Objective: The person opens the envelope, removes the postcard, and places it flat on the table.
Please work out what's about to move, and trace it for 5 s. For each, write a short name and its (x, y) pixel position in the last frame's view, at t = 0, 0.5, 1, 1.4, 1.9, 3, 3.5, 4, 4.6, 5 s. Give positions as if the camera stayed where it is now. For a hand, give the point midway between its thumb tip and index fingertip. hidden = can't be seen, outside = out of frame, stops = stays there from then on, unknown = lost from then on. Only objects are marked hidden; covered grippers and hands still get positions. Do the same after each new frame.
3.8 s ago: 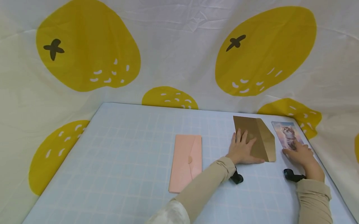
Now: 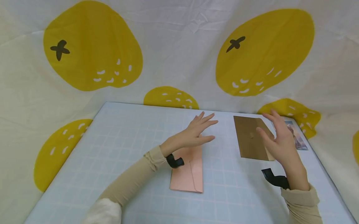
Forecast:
left hand: (217, 130) (195, 149) (192, 160) (191, 157) unknown
right hand: (262, 122) (216, 145) (195, 167) (195, 174) (194, 175) (195, 170) (206, 167) stops

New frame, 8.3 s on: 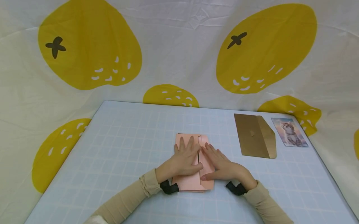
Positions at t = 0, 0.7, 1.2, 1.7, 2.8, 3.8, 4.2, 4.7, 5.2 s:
right hand: (203, 162) (200, 163) (200, 162) (200, 161) (204, 154) (209, 165) (214, 169) (213, 167) (211, 165)

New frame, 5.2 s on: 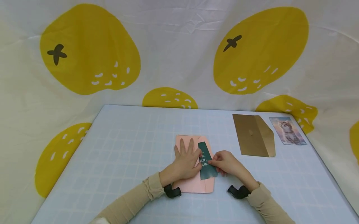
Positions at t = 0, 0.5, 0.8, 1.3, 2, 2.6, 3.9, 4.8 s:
dark green postcard with white text: (205, 162) (206, 163) (208, 164) (213, 164) (222, 164) (227, 165) stops
right hand: (211, 165) (215, 168) (218, 169) (223, 171) (233, 172) (238, 173) (227, 163) (219, 172)

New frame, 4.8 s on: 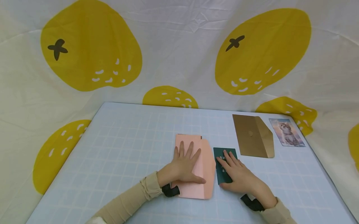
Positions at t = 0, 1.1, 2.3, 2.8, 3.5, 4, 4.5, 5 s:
pink envelope: hidden (199, 183) (222, 197) (239, 199) (259, 199) (266, 197) (271, 193) (272, 192)
dark green postcard with white text: (227, 166) (238, 185) (268, 196) (283, 196) (300, 194) (306, 191) (310, 189) (313, 189)
right hand: (219, 172) (228, 193) (257, 201) (274, 199) (292, 192) (299, 185) (302, 183) (304, 184)

